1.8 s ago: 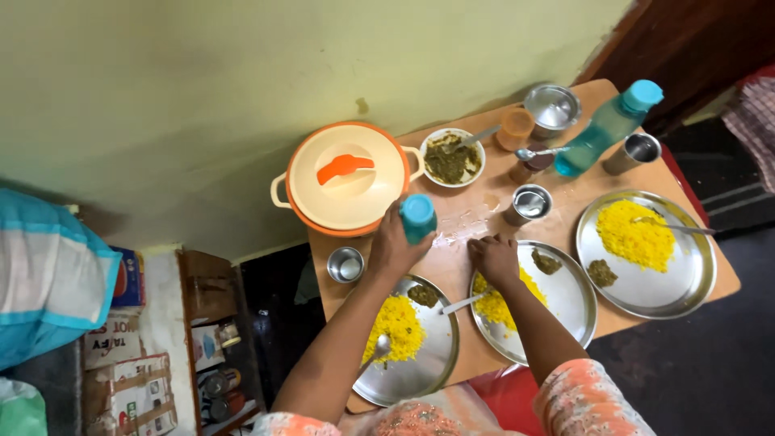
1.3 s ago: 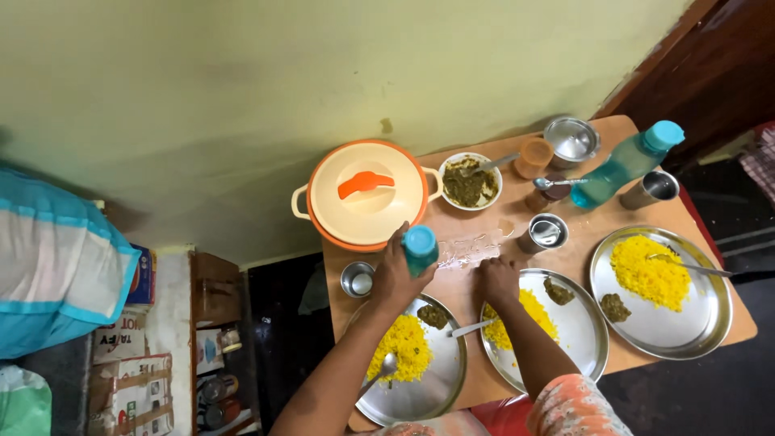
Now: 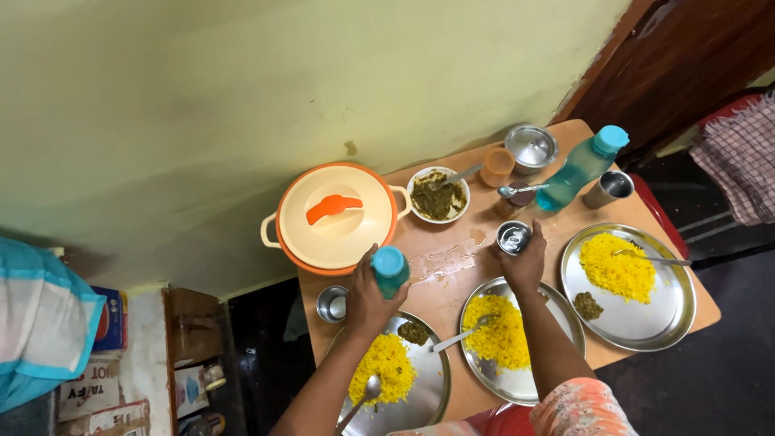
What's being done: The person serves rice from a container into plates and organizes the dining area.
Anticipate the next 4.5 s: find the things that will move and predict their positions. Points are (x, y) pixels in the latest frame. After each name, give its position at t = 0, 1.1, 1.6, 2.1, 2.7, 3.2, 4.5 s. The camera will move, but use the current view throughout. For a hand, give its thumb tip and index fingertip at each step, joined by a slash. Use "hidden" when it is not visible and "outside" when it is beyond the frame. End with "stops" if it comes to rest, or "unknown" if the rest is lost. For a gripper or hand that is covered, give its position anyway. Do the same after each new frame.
steel tumbler: (513, 239) (462, 266) (459, 258) stops
small glass jar: (512, 202) (512, 202) (512, 202) (502, 198) (499, 216) (523, 218) (515, 226)
brown jar lid: (519, 195) (519, 195) (519, 195) (508, 191) (503, 209) (541, 204) (535, 220)
small steel spoon: (521, 190) (521, 190) (521, 190) (505, 188) (503, 214) hidden (565, 212)
left hand: (408, 284)/(373, 245) (409, 284)/(364, 241) (458, 310)/(465, 281) (458, 317)/(470, 303) (476, 237)/(475, 201) (532, 246)/(509, 195) (512, 238)/(513, 209)
right hand: (492, 247)/(538, 221) (447, 276)/(481, 242) (505, 219)/(532, 181) (501, 206)/(519, 173) (494, 223)/(511, 199) (518, 210)/(552, 212) (529, 229)/(551, 221)

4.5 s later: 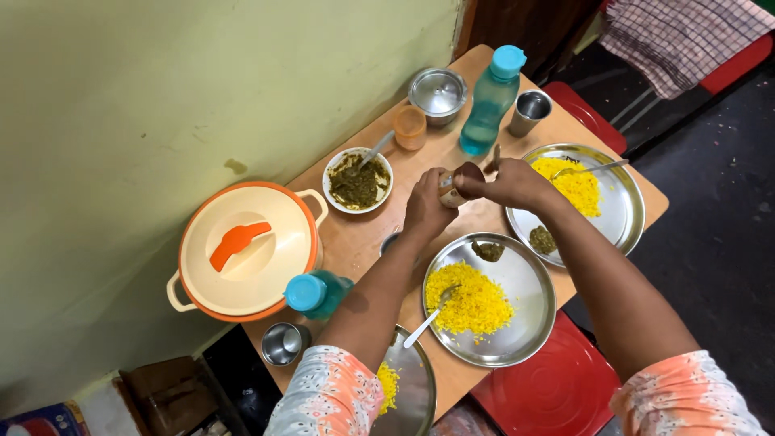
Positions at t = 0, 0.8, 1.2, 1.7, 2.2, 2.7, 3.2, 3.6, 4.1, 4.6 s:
small glass jar: (453, 190) (435, 174) (442, 177) (454, 176) (449, 180) stops
brown jar lid: (469, 179) (494, 138) (483, 192) (485, 202) stops
small steel spoon: (495, 161) (544, 127) (522, 157) (502, 185) (486, 207) (517, 191) (441, 201) (445, 206) (440, 194) (455, 171)
left hand: (454, 203)/(445, 173) (452, 199)/(421, 163) (460, 200)/(441, 157) (471, 197)/(446, 163) (463, 197)/(438, 172) (455, 232)/(436, 200) (432, 214)/(448, 203) (430, 214)/(443, 204) (409, 212)/(414, 192) (405, 237)/(398, 193)
right hand: (466, 190)/(490, 170) (491, 169)/(494, 120) (472, 206)/(494, 177) (478, 219)/(494, 191) (507, 212)/(502, 202) (507, 192)/(504, 180) (473, 207)/(457, 200) (459, 214)/(462, 207) (473, 199)/(475, 196) (477, 197)/(468, 200)

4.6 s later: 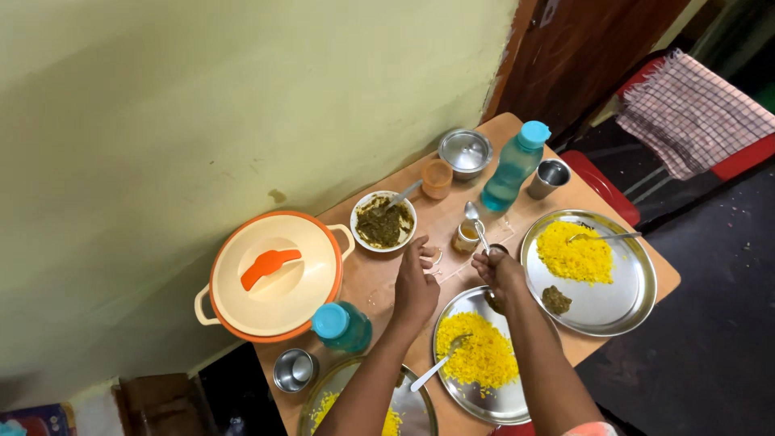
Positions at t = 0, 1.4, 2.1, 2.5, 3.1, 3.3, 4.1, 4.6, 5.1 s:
small steel spoon: (477, 225) hidden hidden (497, 233) stops
small orange container: (436, 179) (436, 179) (440, 190) (427, 198) stops
lidded steel bowl: (465, 153) (465, 153) (465, 153) (465, 153) (476, 157) (477, 152) (465, 182) (480, 192) (480, 192)
left hand: (427, 280)/(426, 238) (444, 291)/(435, 251) (439, 307)/(433, 274) (441, 305)/(437, 272) (439, 302)/(435, 271) (441, 299)/(436, 269) (443, 304)/(438, 273) (445, 322)/(445, 298) (413, 395)/(428, 380)
right hand: (493, 252)/(484, 254) (451, 208)/(464, 180) (446, 189)/(449, 169) (421, 218)/(435, 177) (449, 175)/(460, 167) (463, 172)/(467, 169) (448, 197)/(452, 196) (453, 229)/(449, 223) (474, 381)/(464, 374)

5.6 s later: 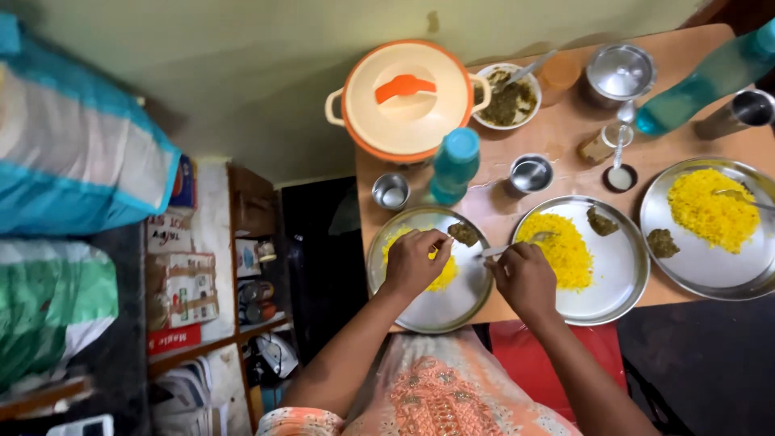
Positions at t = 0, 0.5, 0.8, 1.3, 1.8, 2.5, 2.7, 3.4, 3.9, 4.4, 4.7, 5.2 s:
left hand: (451, 242)/(444, 244) (404, 328)/(419, 322) (422, 366)/(405, 330) (507, 418)/(487, 375) outside outside outside outside outside outside outside outside
right hand: (490, 261)/(504, 264) (458, 350)/(447, 332) (427, 405)/(442, 361) outside/(536, 410) outside outside outside outside outside outside outside outside

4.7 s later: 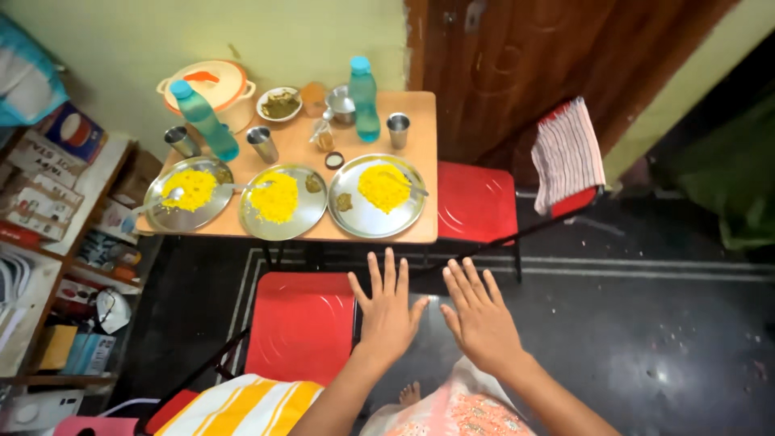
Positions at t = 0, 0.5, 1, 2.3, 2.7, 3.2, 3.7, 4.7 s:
teal water bottle: (363, 101) (363, 101) (363, 101) (363, 101) (363, 101) (363, 101) (352, 111) (380, 86)
steel tumbler: (397, 130) (397, 130) (397, 130) (397, 130) (397, 130) (383, 146) stops
left hand: (426, 301)/(401, 260) (451, 280)/(414, 251) (421, 268)/(382, 247) (361, 188)/(335, 183) (362, 186)/(340, 181) (362, 183)/(343, 178) (371, 127)/(337, 117) (365, 145)/(357, 135)
right hand: (444, 307)/(448, 269) (470, 270)/(464, 232) (435, 242)/(424, 209) (381, 181)/(370, 160) (372, 167)/(362, 147) (385, 163)/(384, 132) stops

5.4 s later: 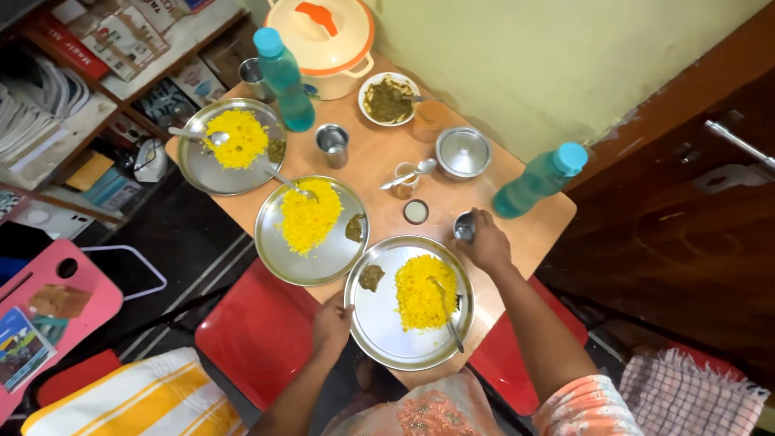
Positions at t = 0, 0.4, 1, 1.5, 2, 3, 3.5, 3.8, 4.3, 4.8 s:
small glass jar: (404, 180) (404, 180) (404, 180) (404, 180) (404, 180) (398, 154) stops
brown jar lid: (415, 212) (415, 212) (415, 212) (415, 212) (415, 206) (421, 212) (421, 209) (414, 186) (417, 176) (417, 176)
steel tumbler: (466, 228) (461, 209) (452, 193) (447, 191) (469, 191) stops
steel plate with yellow rice: (408, 303) (431, 304) (453, 290) (455, 286) (471, 285) stops
left hand: (350, 307)/(342, 291) (372, 312)/(367, 297) (399, 299)/(393, 287) (402, 297)/(396, 285) (391, 282)/(389, 271) (394, 191)/(392, 172) (403, 218)/(413, 224) (398, 199)/(403, 194) (425, 248)/(425, 244) (418, 251)/(419, 248)
right hand: (456, 244)/(477, 208) (450, 225)/(471, 188) (441, 210)/(463, 172) (437, 210)/(459, 171) (404, 210)/(422, 190) (405, 171)/(409, 158) (414, 217)/(426, 202) (420, 199)/(421, 188) (499, 248)/(504, 237) (534, 256)/(536, 251)

